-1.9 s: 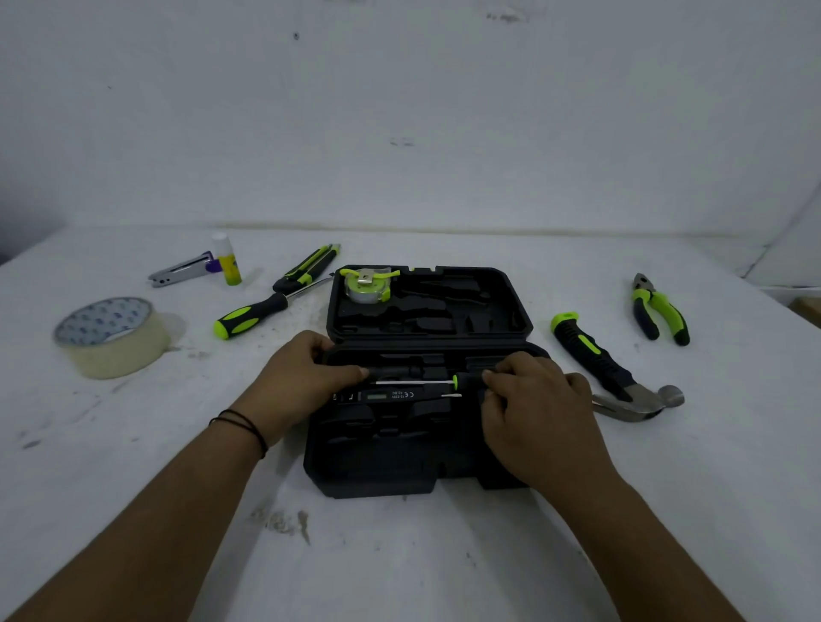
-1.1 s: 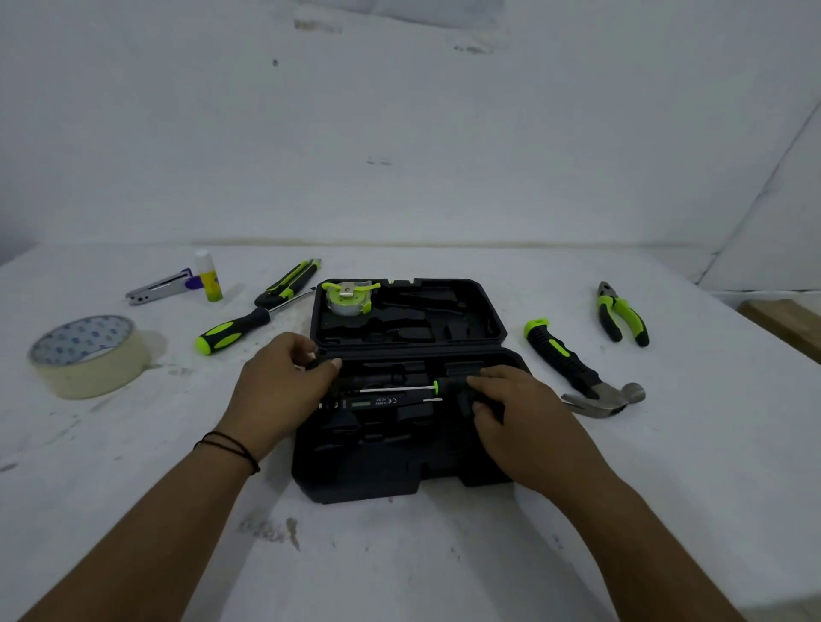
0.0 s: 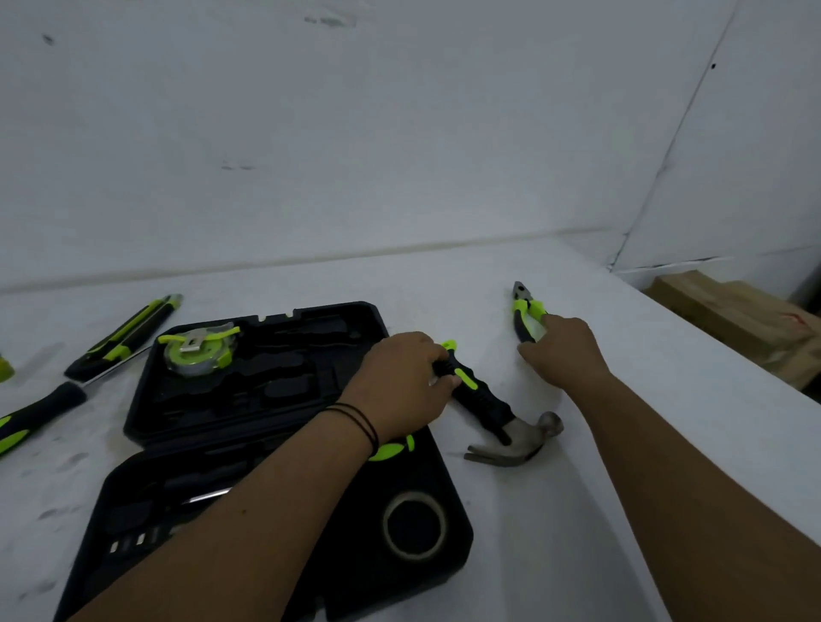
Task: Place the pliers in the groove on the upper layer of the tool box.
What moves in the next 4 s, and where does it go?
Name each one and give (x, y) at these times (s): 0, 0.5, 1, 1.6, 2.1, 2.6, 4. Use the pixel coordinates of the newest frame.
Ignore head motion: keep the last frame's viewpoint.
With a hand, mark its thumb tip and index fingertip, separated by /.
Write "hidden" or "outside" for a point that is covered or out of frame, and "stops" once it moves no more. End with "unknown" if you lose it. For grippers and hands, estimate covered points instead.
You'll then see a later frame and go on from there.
green-handled pliers: (531, 317) (529, 316) (520, 308) (405, 361) (236, 402) (147, 406) (229, 330)
left hand: (461, 373)/(450, 362) (453, 371)/(442, 356) (389, 312)/(399, 305) (227, 383)/(245, 370) (198, 386)/(246, 382) (135, 366)/(201, 375) (95, 297)/(116, 295)
right hand: (524, 345)/(540, 328) (515, 328)/(546, 322) (505, 316)/(539, 308) (394, 383)/(438, 319) (236, 440)/(281, 353) (231, 395)/(247, 375) (226, 363)/(241, 300)

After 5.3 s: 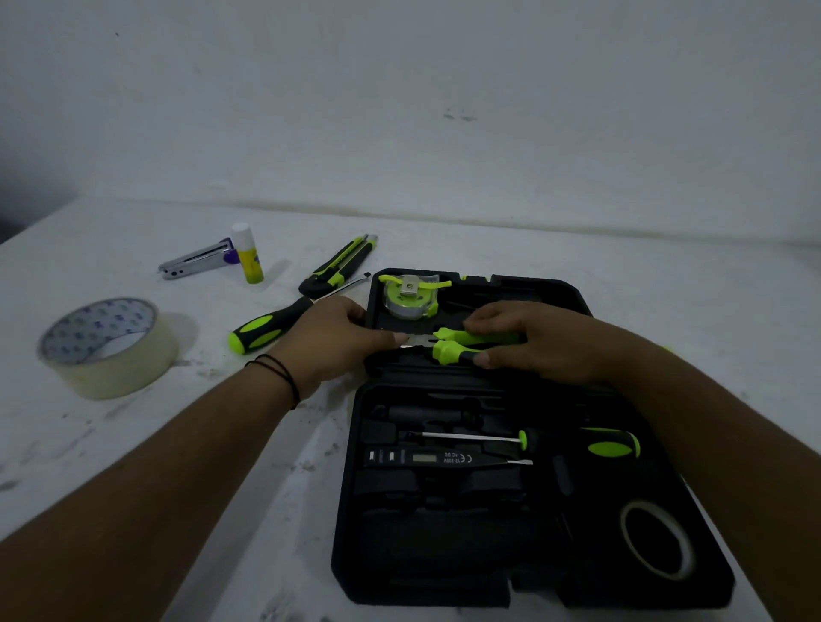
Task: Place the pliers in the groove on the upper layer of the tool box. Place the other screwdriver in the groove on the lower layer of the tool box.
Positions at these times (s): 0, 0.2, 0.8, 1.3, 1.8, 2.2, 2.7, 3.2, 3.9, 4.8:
black and green screwdriver: (296, 312) (296, 312) (296, 312) (296, 312) (296, 312) (296, 312) (296, 312) (296, 312) (300, 310) (336, 315)
left hand: (413, 335)/(381, 338) (410, 336)/(380, 338) (412, 336)/(380, 343) (419, 343)/(383, 338) (422, 344)/(390, 336) (423, 344)/(391, 334) (415, 343)/(384, 332) (395, 319)/(376, 343) (300, 333)/(298, 310) (333, 336)/(350, 311)
right hand: (474, 356)/(457, 320) (480, 351)/(469, 308) (499, 360)/(491, 325) (500, 362)/(493, 331) (481, 348)/(489, 328) (486, 347)/(494, 310) (458, 385)/(482, 363) (475, 370)/(488, 352) (402, 346)/(411, 352) (400, 321)/(391, 317)

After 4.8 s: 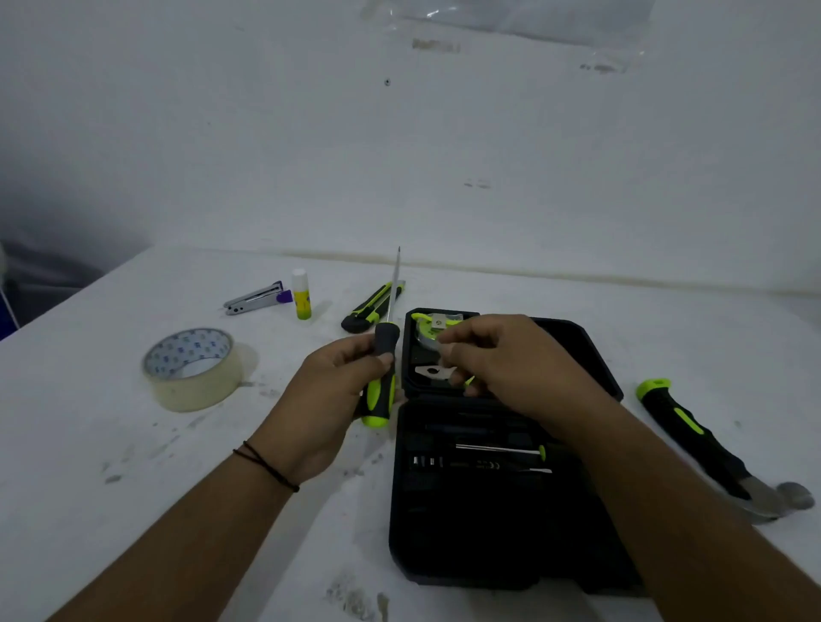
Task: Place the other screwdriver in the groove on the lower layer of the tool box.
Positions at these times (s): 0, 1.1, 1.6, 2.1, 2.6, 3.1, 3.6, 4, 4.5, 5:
black and green screwdriver: (385, 344) (513, 394) (489, 422) (489, 428) (490, 429) (490, 430) (498, 433) (497, 432) (488, 429) (485, 429)
left hand: (387, 359)/(400, 339) (467, 372)/(476, 362) (444, 424)/(447, 406) (484, 415)/(464, 417) (468, 415)/(421, 352) (482, 421)/(416, 353) (502, 443)/(489, 439) (501, 451)/(487, 434) (477, 444)/(468, 417) (484, 443)/(470, 416)
right hand: (443, 347)/(434, 344) (559, 387)/(552, 396) (523, 417)/(513, 415) (564, 413)/(559, 411) (581, 445)/(562, 440) (571, 459)/(589, 426) (549, 475)/(548, 444) (542, 467)/(546, 450) (501, 464)/(498, 419) (489, 455)/(494, 412)

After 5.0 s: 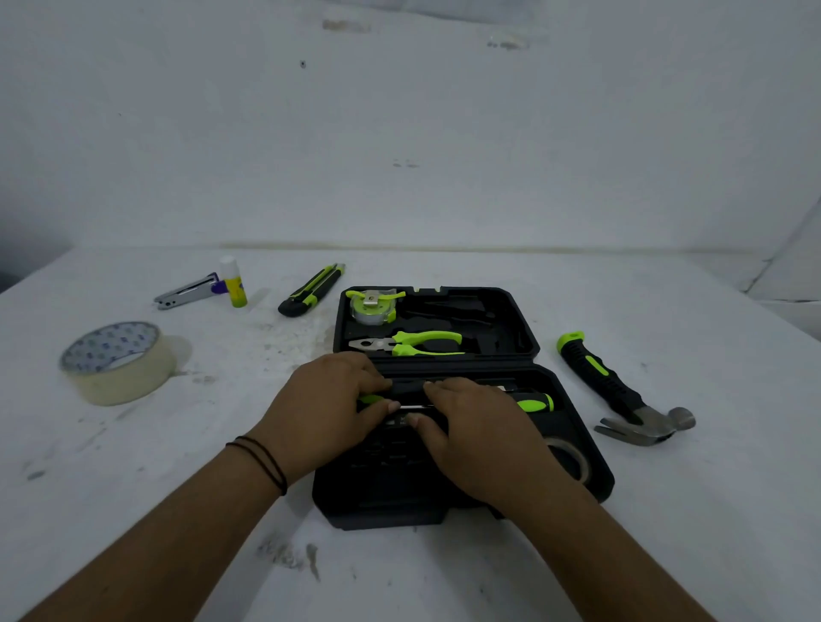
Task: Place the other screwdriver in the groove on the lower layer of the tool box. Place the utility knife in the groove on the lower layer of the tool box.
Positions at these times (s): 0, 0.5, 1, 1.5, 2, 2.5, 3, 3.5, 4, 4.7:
black and green utility knife: (312, 290) (312, 290) (314, 285) (310, 280) (366, 284) (438, 364) (446, 365) (443, 363) (434, 406) (418, 467)
left hand: (403, 399)/(395, 378) (330, 316)/(331, 335) (322, 300)/(306, 298) (307, 290)/(294, 276) (357, 305)/(340, 278) (416, 396)/(404, 342) (368, 362)/(376, 361) (374, 353)/(384, 349) (361, 378)/(368, 383) (384, 466)/(379, 449)
right hand: (406, 408)/(417, 372) (394, 363)/(402, 359) (351, 304)/(365, 325) (364, 300)/(379, 323) (396, 297)/(405, 292) (464, 343)/(449, 342) (472, 357)/(462, 353) (470, 356)/(469, 320) (463, 420)/(449, 375) (443, 467)/(419, 430)

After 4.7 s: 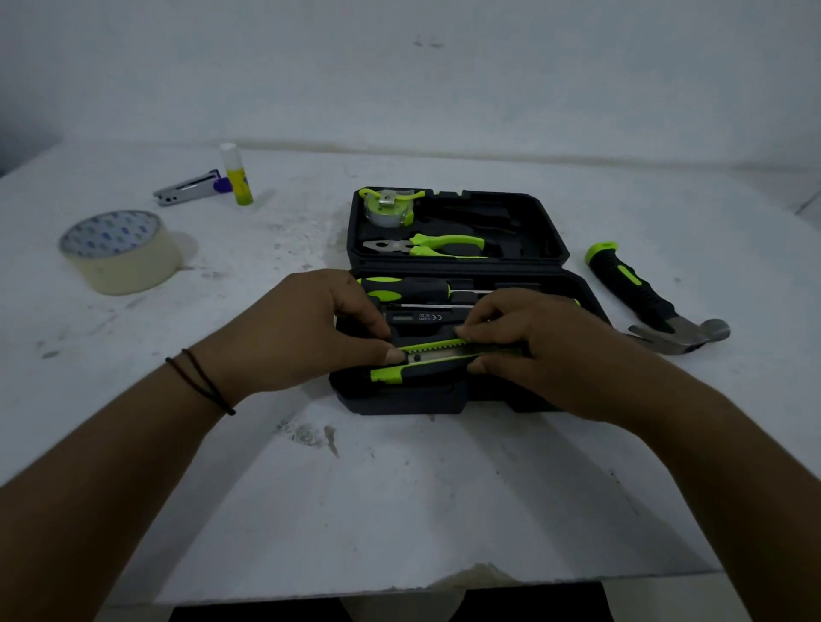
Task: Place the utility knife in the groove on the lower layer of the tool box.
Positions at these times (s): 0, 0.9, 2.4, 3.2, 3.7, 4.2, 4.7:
left hand: (403, 354)/(398, 338) (413, 372)/(387, 324) (444, 346)/(428, 354) (450, 345)/(421, 349) (420, 369)/(413, 342) (410, 381)/(383, 306) (479, 312)/(457, 308)
right hand: (464, 359)/(440, 325) (469, 349)/(458, 341) (478, 334)/(483, 346) (482, 337)/(485, 349) (500, 347)/(483, 349) (455, 369)/(478, 380) (515, 360)/(498, 361)

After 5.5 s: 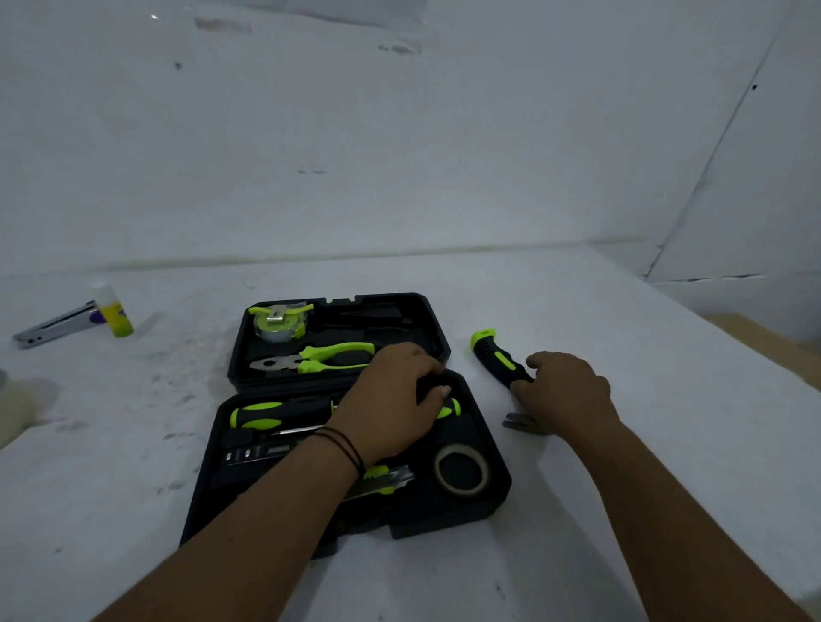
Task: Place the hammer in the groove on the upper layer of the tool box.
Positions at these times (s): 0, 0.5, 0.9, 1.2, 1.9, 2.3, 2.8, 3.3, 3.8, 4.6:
claw hammer with black and green grip: (523, 382) (522, 368) (491, 330) (432, 309) (389, 315) (375, 316) (376, 317) (378, 316) (375, 314) (377, 305)
left hand: (450, 385)/(443, 376) (412, 363)/(424, 363) (330, 297)/(340, 291) (307, 296)/(315, 283) (336, 322)/(346, 304) (321, 320)/(330, 307) (330, 324)/(335, 305) (327, 320)/(332, 308) (346, 305)/(347, 295) (296, 306)/(305, 301)
right hand: (526, 377)/(532, 368) (509, 365)/(529, 378) (465, 328)/(481, 337) (413, 312)/(420, 311) (377, 325)/(364, 301) (360, 330)/(359, 308) (366, 329)/(361, 309) (381, 330)/(383, 297) (393, 329)/(423, 301) (369, 306)/(355, 287)

